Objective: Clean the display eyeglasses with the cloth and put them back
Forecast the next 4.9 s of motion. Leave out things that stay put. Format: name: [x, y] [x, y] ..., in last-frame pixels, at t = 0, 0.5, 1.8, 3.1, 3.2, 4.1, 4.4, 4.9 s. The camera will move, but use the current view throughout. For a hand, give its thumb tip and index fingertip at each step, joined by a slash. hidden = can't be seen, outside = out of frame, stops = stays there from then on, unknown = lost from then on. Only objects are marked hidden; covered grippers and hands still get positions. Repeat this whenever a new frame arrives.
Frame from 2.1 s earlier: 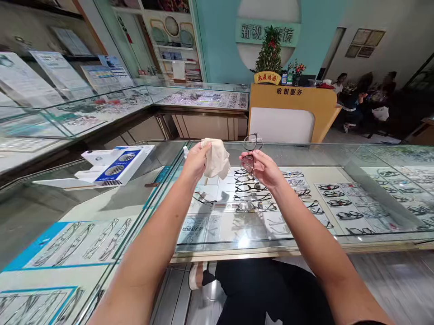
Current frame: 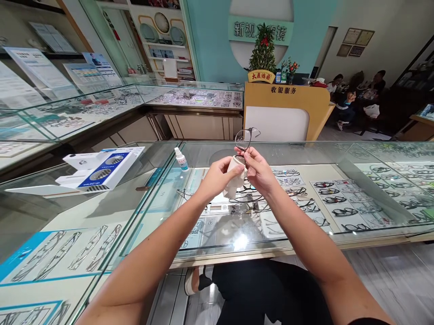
black-framed eyeglasses: [242, 150] [240, 149] [242, 151] [230, 166] [229, 167] [231, 163] stops
beige cleaning cloth: [235, 175] [233, 172] [238, 172] [220, 168] [219, 169] [221, 170] [219, 170] [215, 172]
left hand: [249, 169]/[242, 168] [248, 167]/[243, 167] [246, 168]/[244, 163] [222, 146]/[231, 149] [223, 147]/[232, 150] [236, 158]/[233, 160] [236, 159]/[237, 156] [236, 160]/[235, 159]
right hand: [244, 152]/[246, 156] [243, 153]/[243, 156] [242, 152]/[241, 154] [230, 165]/[230, 169] [230, 166]/[230, 170] [233, 163]/[233, 169] [232, 164]/[233, 168] [231, 166]/[227, 169]

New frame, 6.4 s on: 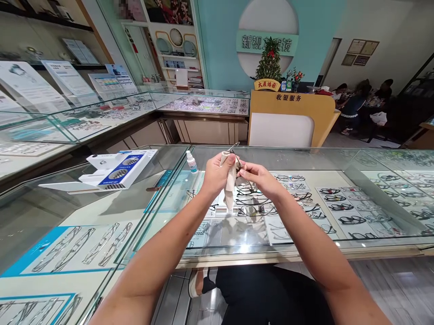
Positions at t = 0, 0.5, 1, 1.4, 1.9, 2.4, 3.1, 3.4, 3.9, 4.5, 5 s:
black-framed eyeglasses: [238, 165] [255, 152] [254, 156] [251, 167] [250, 123] [253, 105] [252, 96] [253, 98] [251, 100] stops
beige cleaning cloth: [231, 178] [218, 165] [221, 169] stops
left hand: [239, 153]/[238, 162] [205, 136]/[215, 145] [240, 161]/[225, 139] [249, 172]/[242, 149] [248, 140]/[223, 108] [248, 124]/[225, 92] [244, 114]/[217, 84] [245, 113]/[218, 88] [246, 118]/[221, 89] [247, 117]/[223, 88] [251, 120]/[223, 89]
right hand: [238, 172]/[239, 178] [259, 152]/[257, 158] [257, 154]/[257, 161] [252, 163]/[257, 171] [279, 119]/[263, 121] [267, 122]/[282, 97] [272, 117]/[282, 89] [272, 114]/[281, 92] [267, 115]/[277, 96] stops

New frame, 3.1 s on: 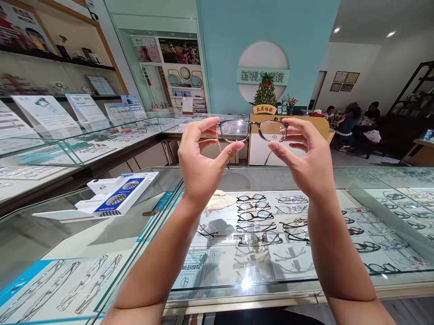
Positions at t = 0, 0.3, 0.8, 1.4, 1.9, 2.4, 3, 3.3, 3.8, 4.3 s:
left hand: [245, 145]/[221, 120] [246, 144]/[221, 123] [247, 149]/[224, 124] [248, 149]/[225, 124] [251, 151]/[225, 124] [244, 147]/[223, 126] [243, 147]/[226, 128] [243, 147]/[226, 129] [247, 149]/[221, 122] [247, 152]/[220, 120]

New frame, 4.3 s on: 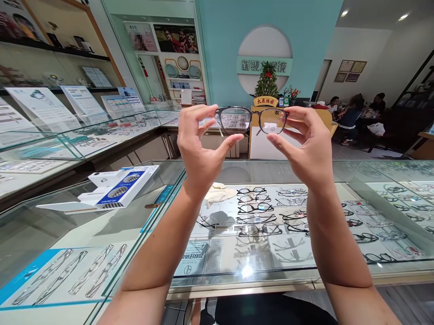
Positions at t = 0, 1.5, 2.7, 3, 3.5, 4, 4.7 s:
black-framed eyeglasses: [252, 119] [252, 128] [259, 157] [254, 158] [276, 168] [290, 193] [291, 191]
left hand: [246, 143]/[218, 109] [240, 147]/[216, 111] [259, 159]/[250, 123] [258, 160]/[248, 123] [250, 171]/[250, 144] [255, 200]/[253, 193] [250, 203]/[248, 214]
right hand: [267, 135]/[277, 106] [289, 118]/[283, 120] [262, 150]/[264, 156] [260, 151]/[258, 156] [281, 161]/[285, 165] [297, 182]/[302, 181] [295, 179]/[296, 176]

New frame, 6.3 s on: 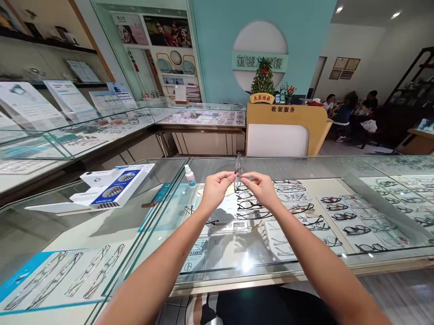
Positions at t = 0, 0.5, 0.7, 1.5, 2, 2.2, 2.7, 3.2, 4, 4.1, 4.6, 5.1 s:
thin gray-framed eyeglasses: [238, 172] [238, 172] [243, 174] [245, 174] [231, 168] [234, 170] [243, 176] [252, 168] [251, 168] [251, 168] [241, 175] [240, 179]
small white spray bottle: [190, 176] [190, 176] [190, 176] [190, 176] [190, 176] [190, 176] [190, 176] [187, 170] [216, 173] [216, 175] [222, 179] [225, 181]
left hand: [239, 175]/[238, 176] [238, 175]/[236, 178] [243, 179]/[240, 183] [244, 179]/[242, 182] [235, 170]/[232, 172] [237, 172]/[234, 174] [240, 174]/[243, 177] [196, 169]/[184, 163] [222, 168]/[222, 167] [219, 169]/[222, 171] [226, 166]/[227, 179] [226, 167]/[228, 181]
right hand: [241, 180]/[240, 181] [259, 168]/[256, 170] [270, 163]/[270, 166] [246, 178]/[253, 160] [254, 183]/[253, 166] [248, 183]/[247, 170] [238, 186]/[238, 178] [247, 177]/[243, 173] [249, 174]/[244, 174] [249, 174]/[243, 174] [242, 181]/[235, 184] [241, 182]/[233, 185]

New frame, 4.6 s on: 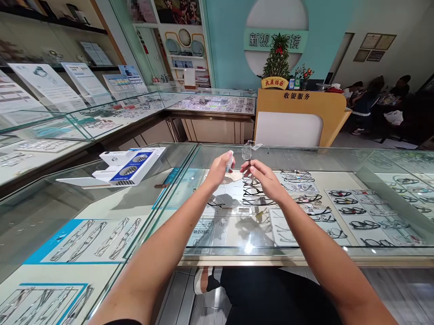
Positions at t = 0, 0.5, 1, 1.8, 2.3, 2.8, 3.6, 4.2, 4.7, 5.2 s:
beige cleaning cloth: [232, 177] [232, 177] [232, 177] [232, 177] [232, 177] [230, 170] [237, 154] [245, 153] [248, 154] [249, 158]
thin gray-framed eyeglasses: [248, 161] [247, 164] [257, 155] [258, 154] [259, 153] [259, 154] [252, 157] [249, 163] stops
small white spray bottle: [229, 162] [232, 164] [232, 160] [198, 156] stops
left hand: [233, 150]/[234, 164] [233, 152]/[235, 166] [233, 151]/[233, 164] [201, 162]/[198, 157] [202, 152]/[191, 139] [222, 169]/[221, 172] [228, 149]/[222, 152] [240, 155]/[229, 159] [244, 159]/[239, 160] [246, 159]/[234, 154]
right hand: [249, 167]/[242, 169] [248, 167]/[240, 170] [257, 159]/[248, 160] [259, 156]/[252, 158] [260, 156]/[252, 157] [259, 156]/[251, 158] [253, 161]/[245, 165] [249, 164]/[243, 172] [247, 166]/[243, 175] [244, 170]/[241, 179]

